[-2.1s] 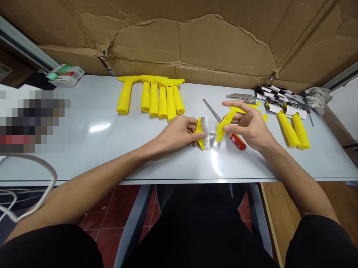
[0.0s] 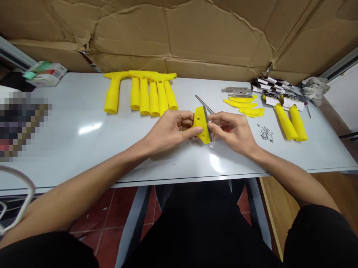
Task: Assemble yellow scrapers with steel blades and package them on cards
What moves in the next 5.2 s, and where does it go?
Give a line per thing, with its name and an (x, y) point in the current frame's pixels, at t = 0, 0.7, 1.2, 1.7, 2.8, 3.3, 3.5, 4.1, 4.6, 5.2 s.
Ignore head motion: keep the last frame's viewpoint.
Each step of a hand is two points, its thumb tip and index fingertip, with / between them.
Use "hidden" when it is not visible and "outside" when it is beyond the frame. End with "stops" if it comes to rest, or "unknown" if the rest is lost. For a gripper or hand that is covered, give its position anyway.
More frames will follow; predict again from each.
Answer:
yellow scraper handle with steel blade: (189, 131) (190, 132) (188, 129) (190, 132) (174, 128) (179, 131) (178, 132) (179, 131) (176, 132) (175, 131)
left hand: (206, 130)/(203, 131) (205, 123)/(201, 128) (204, 128)/(197, 138) (208, 130)/(198, 141) (193, 132)/(200, 132) (202, 143)/(205, 140) (202, 144)/(206, 139) (203, 150)/(207, 145) (202, 149)/(214, 149) (203, 146)/(213, 150)
right hand: (209, 125)/(204, 122) (204, 134)/(204, 130) (203, 136)/(208, 132) (204, 137)/(215, 136) unknown

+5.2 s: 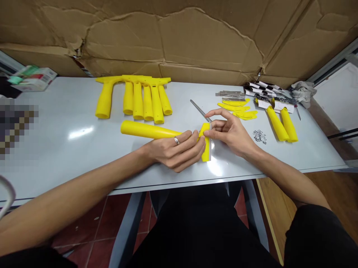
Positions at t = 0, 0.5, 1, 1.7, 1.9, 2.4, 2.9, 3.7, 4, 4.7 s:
yellow scraper handle with steel blade: (169, 135) (163, 128) (165, 127) (161, 122) (165, 131) (163, 139) (166, 131) (177, 130) (177, 133) (164, 127)
yellow plastic clamp plate: hidden hidden hidden (170, 91) (178, 101) (177, 104) (182, 107) (190, 120) (191, 122) hidden
red-handled screwdriver: (213, 125) (213, 125) (213, 125) (213, 125) (213, 125) (213, 125) (213, 125) (213, 125) (213, 125) (219, 116)
left hand: (198, 149)/(208, 153) (190, 137)/(196, 141) (186, 134)/(202, 142) (177, 100)/(173, 96) (186, 111)/(183, 108) (189, 115)/(186, 116) (191, 120)/(190, 119) (196, 129)/(197, 128) (201, 137)/(198, 130) (192, 135)/(197, 140)
right hand: (204, 136)/(206, 118) (207, 129)/(208, 129) (216, 121)/(218, 127) (262, 122)/(262, 123) (249, 109)/(248, 109) (194, 122)/(192, 119) (191, 128)/(197, 118) (193, 140)/(197, 121) (193, 141)/(197, 124) (231, 126)/(229, 119)

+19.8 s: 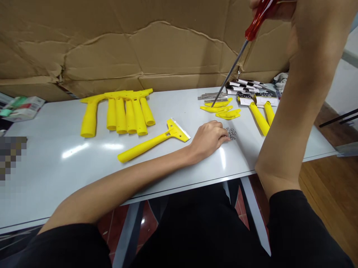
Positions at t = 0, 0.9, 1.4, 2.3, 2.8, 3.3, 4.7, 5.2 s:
red-handled screwdriver: hidden (229, 59) (222, 92) (207, 87) (214, 89) (210, 96) (206, 104) (207, 102)
left hand: (230, 139)/(228, 139) (178, 127)/(177, 120) (171, 124)/(172, 120) (159, 117)/(163, 120) (175, 139)/(175, 133) (170, 139)/(176, 135) (175, 143)/(184, 144) (174, 144)/(183, 144)

